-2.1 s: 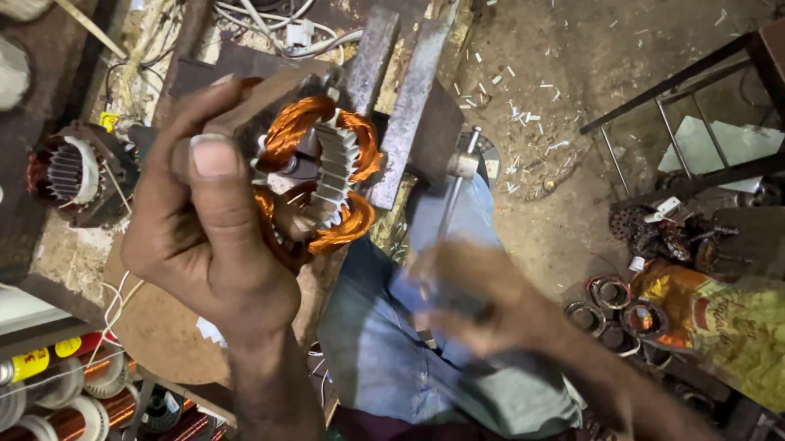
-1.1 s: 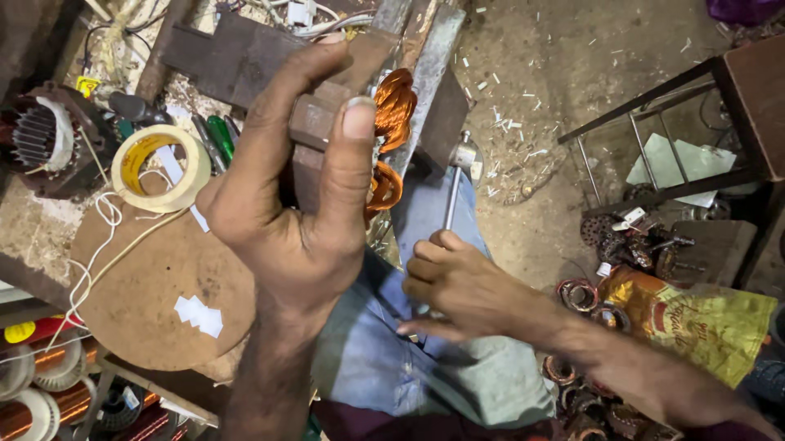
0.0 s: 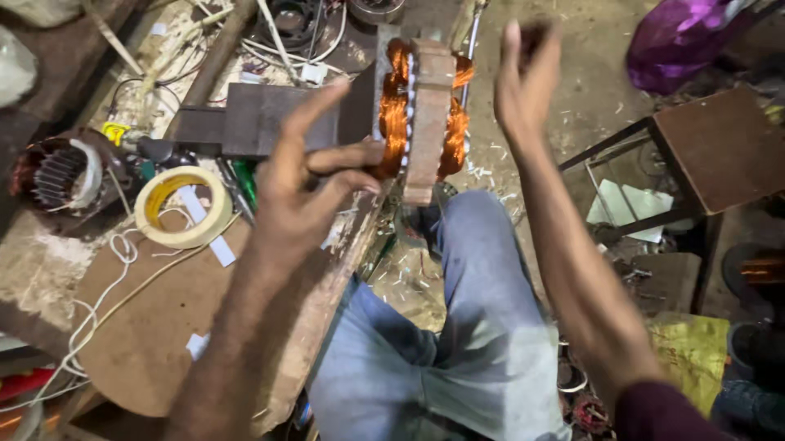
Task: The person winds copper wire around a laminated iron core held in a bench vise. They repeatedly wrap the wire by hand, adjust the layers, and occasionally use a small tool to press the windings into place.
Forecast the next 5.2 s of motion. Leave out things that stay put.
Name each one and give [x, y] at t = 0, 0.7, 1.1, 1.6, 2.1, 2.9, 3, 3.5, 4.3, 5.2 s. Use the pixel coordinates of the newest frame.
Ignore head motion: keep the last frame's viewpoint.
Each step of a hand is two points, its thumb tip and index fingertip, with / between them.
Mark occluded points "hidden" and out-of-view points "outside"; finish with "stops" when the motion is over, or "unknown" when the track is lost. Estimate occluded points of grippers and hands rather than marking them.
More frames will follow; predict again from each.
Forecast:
laminated iron stator core with copper windings: [426, 120] [381, 153] stops
left hand: [352, 163]/[332, 82] [384, 194]/[351, 162] [376, 192]/[334, 169] [361, 184]/[337, 162] [364, 184]/[348, 163] [385, 200]/[321, 180] [383, 196]/[327, 192] [352, 187]/[334, 171] [333, 267]/[314, 254] [388, 272]/[406, 242]
right hand: [510, 22]/[517, 33] [446, 193]/[444, 174] [466, 182]/[453, 169] [431, 203]/[435, 194] [552, 251]/[545, 237] [417, 200]/[437, 181] [418, 195]/[435, 182] [422, 193]/[429, 176] [401, 256]/[406, 222] [430, 267]/[430, 246]

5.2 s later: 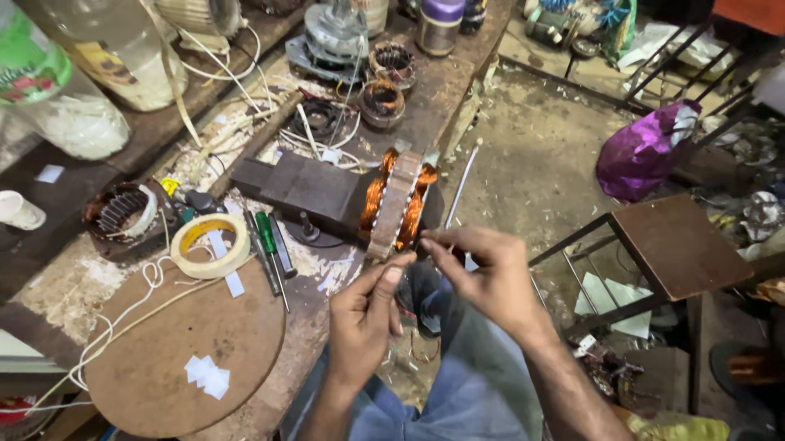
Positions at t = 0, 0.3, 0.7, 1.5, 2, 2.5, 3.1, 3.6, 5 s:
left hand: [393, 276]/[407, 259] [394, 274]/[410, 261] [396, 277]/[410, 263] [404, 276]/[411, 252] [392, 271]/[395, 250] [389, 266]/[383, 248] [448, 355]/[441, 342] [490, 412]/[477, 395] [451, 431]/[462, 396]
right hand: [425, 273]/[425, 257] [428, 268]/[426, 250] [425, 285]/[422, 269] [423, 273]/[424, 257] [420, 263]/[424, 246] [425, 277]/[426, 254] [436, 282]/[440, 277] [444, 278]/[449, 278] [446, 280]/[452, 277]

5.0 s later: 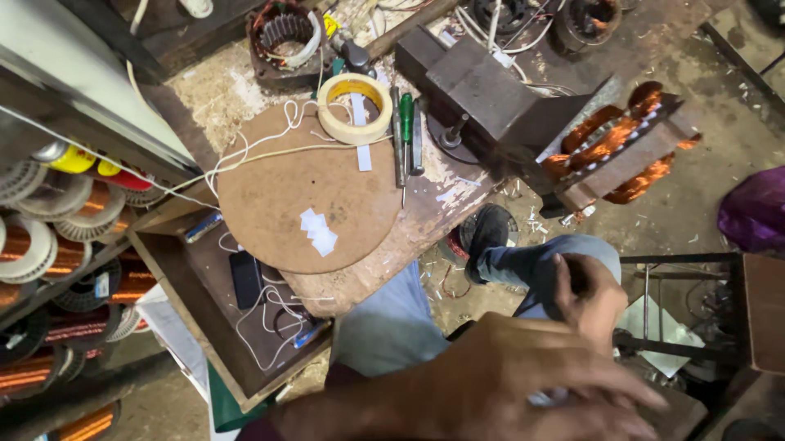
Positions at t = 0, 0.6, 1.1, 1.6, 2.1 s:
left hand: [594, 427]/[614, 402] outside unknown

